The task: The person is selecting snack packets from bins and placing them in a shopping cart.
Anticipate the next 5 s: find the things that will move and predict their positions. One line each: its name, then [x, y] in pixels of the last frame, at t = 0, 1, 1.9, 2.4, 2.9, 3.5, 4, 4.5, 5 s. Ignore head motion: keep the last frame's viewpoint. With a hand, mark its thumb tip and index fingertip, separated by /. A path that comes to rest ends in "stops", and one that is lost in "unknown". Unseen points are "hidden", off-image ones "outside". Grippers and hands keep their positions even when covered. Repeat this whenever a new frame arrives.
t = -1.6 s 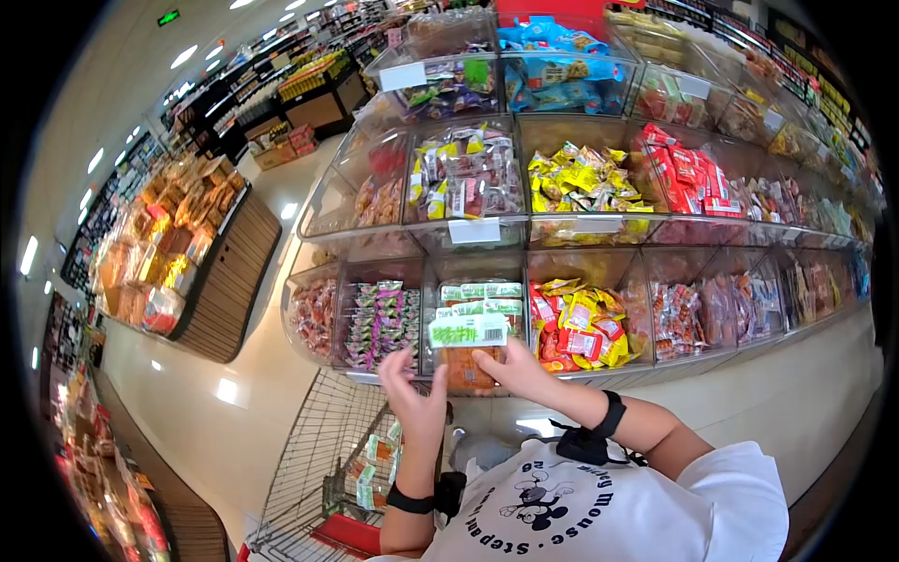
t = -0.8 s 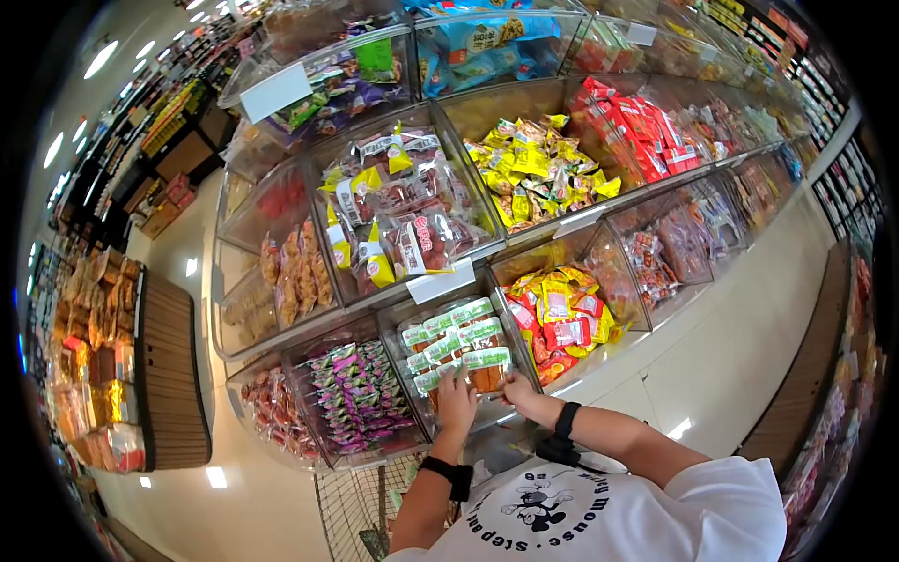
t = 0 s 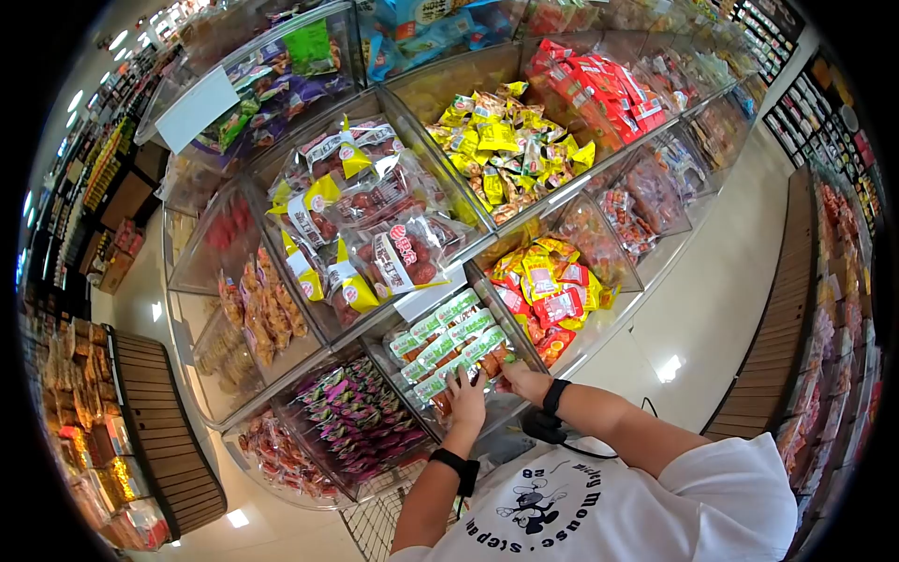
green-and-white packet of brown snack: hidden hidden [408, 518] [431, 482] [404, 530] [560, 532] [643, 465] [501, 430] [444, 406]
left hand: [478, 395]/[480, 373] [485, 405]/[472, 387] [461, 534]/[458, 530] [449, 493]/[445, 492] [412, 529]/[417, 521] [550, 543]/[541, 535] [633, 488]/[620, 474] [499, 447]/[498, 438] [457, 422]/[442, 404]
right hand: [502, 361]/[497, 368] [498, 388]/[499, 386] [421, 523]/[412, 512] [439, 482]/[438, 470] [423, 539]/[414, 535] [591, 524]/[569, 529] [676, 435]/[649, 438] [509, 413]/[507, 405] [453, 393]/[452, 385]

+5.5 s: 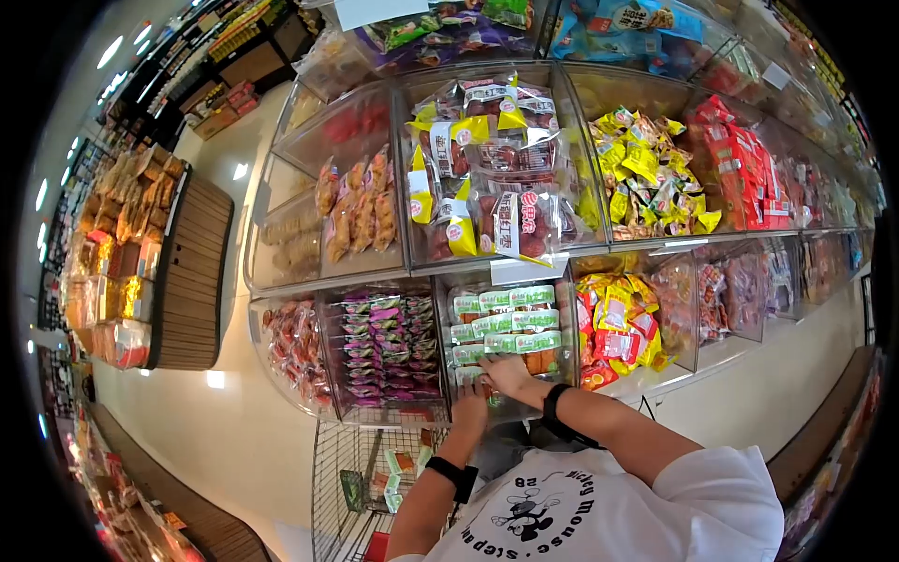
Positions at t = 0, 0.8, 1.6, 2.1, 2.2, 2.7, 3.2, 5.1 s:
green-and-white packet of brown snack: [400, 461] [400, 461] [400, 461] [400, 461] [401, 462] [402, 465] [398, 479] outside
left hand: [480, 402]/[476, 378] [457, 475]/[450, 459] [397, 528]/[398, 524] [416, 504]/[420, 501] [417, 505]/[421, 501] [424, 499]/[425, 494] [406, 510]/[408, 505] outside
right hand: [486, 377]/[486, 365] [508, 374]/[499, 363] [377, 481]/[377, 474] [391, 455]/[391, 443] [393, 456]/[394, 444] [397, 461]/[397, 451] [402, 483]/[403, 477] outside

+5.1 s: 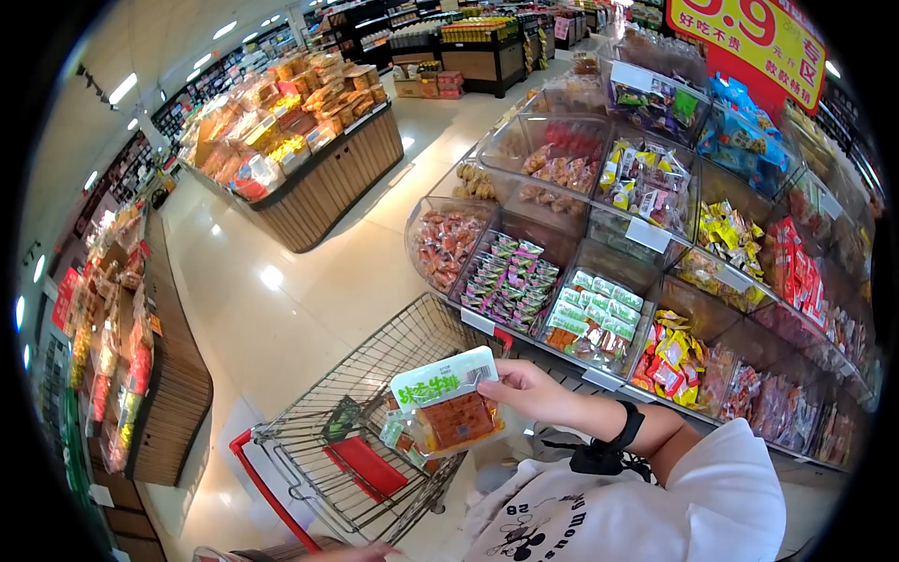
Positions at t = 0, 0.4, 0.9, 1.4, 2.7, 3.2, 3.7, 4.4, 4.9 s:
green-and-white packet of brown snack: [449, 403] [551, 339] [593, 343] stops
green-and-white packet of brown snack: hidden hidden hidden hidden hidden hidden [458, 411] [458, 411] [437, 414]
left hand: outside [541, 365]/[551, 338] [587, 336]/[588, 329] [583, 342]/[584, 321] [588, 347]/[594, 325] [537, 379]/[538, 355] [410, 472]/[402, 461] [421, 453]/[421, 452] [408, 433]/[400, 426]
right hand: [479, 386]/[461, 382] [560, 349]/[563, 347] [605, 342]/[621, 334] [601, 339]/[613, 338] [610, 324]/[610, 310] [609, 330]/[608, 319] [490, 388]/[485, 377] [467, 395]/[464, 390] [448, 400]/[447, 399]

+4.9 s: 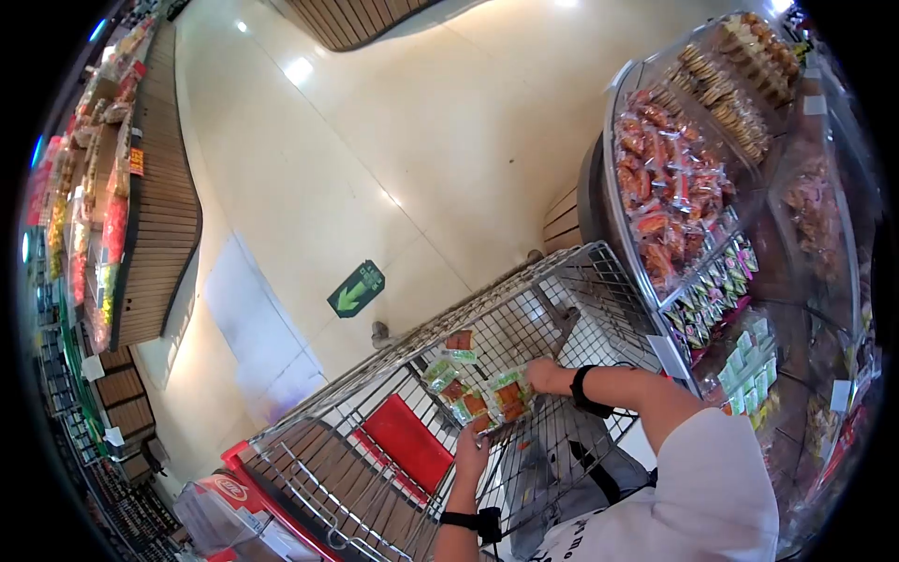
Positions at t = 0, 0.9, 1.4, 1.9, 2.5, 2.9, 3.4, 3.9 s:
green-and-white packet of brown snack: [511, 379] outside outside [699, 484] [722, 414] [725, 416] hidden hidden
left hand: [486, 439]/[475, 422] outside outside [705, 506]/[711, 492] [720, 429]/[717, 424] [731, 435]/[740, 423] [677, 489]/[679, 481] [625, 522]/[623, 506]
right hand: [541, 383]/[539, 377] outside outside [722, 509]/[727, 500] [746, 434]/[743, 432] [747, 424]/[747, 416] [761, 457]/[767, 448] [751, 465]/[755, 456]

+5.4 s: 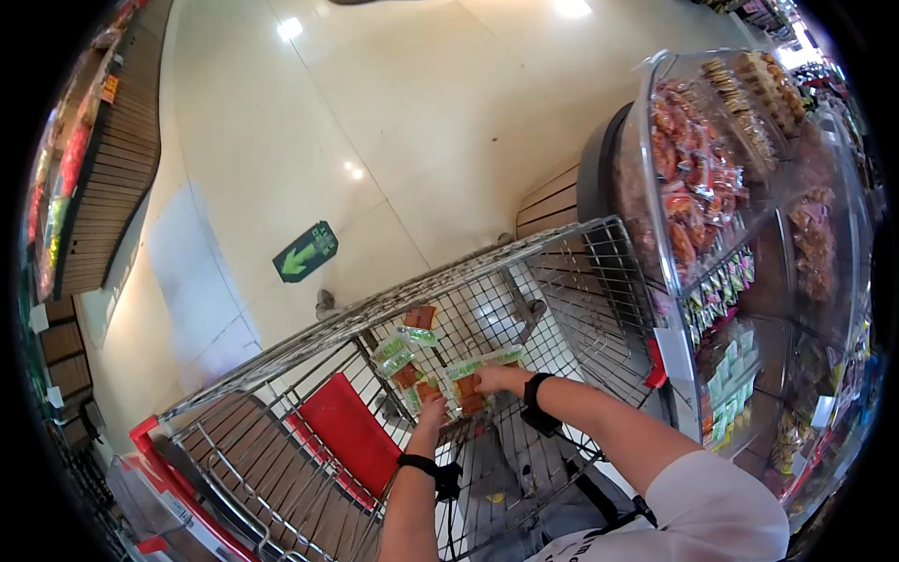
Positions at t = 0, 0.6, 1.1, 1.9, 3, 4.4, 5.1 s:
green-and-white packet of brown snack: [466, 381] [461, 386] [460, 440] hidden [747, 347] [765, 377] [765, 377]
left hand: [445, 397]/[443, 392] [460, 408]/[467, 403] [442, 464]/[438, 444] unknown
right hand: [481, 391]/[482, 383] [453, 396]/[466, 378] [472, 464]/[463, 445] unknown

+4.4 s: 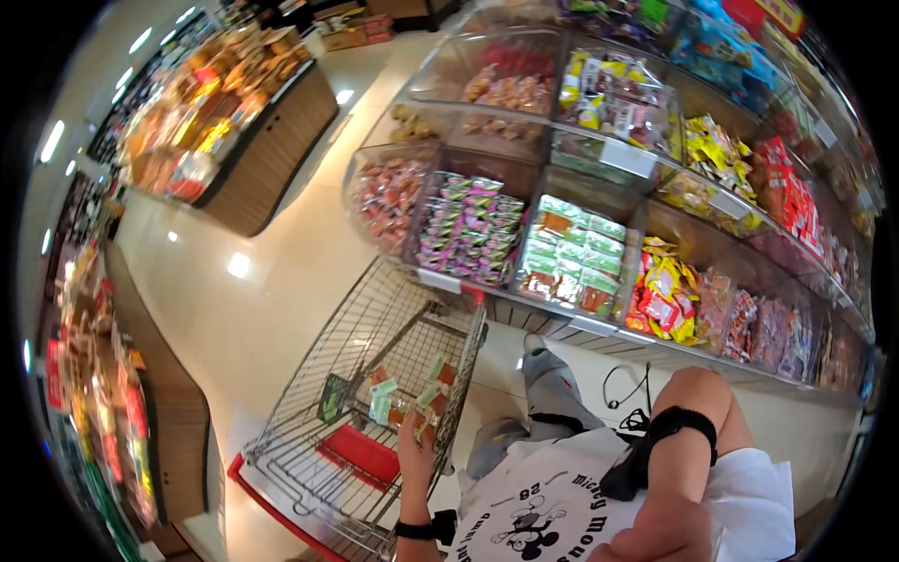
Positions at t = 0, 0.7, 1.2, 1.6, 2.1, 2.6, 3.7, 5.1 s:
green-and-white packet of brown snack: [442, 371] [442, 371] [439, 373] [443, 374] [342, 418] [331, 530] [579, 282] [553, 231]
left hand: [423, 433]/[415, 417] [376, 434]/[370, 425] [389, 420]/[384, 413] [396, 418]/[392, 413] [344, 429]/[333, 423] [322, 559]/[308, 542] [518, 334]/[520, 325] [558, 244]/[568, 221]
right hand: outside [244, 468]/[257, 455] [428, 354]/[419, 349] [431, 364]/[431, 360] [320, 396]/[317, 390] [317, 550]/[310, 545] [591, 276]/[598, 275] [583, 235]/[578, 223]

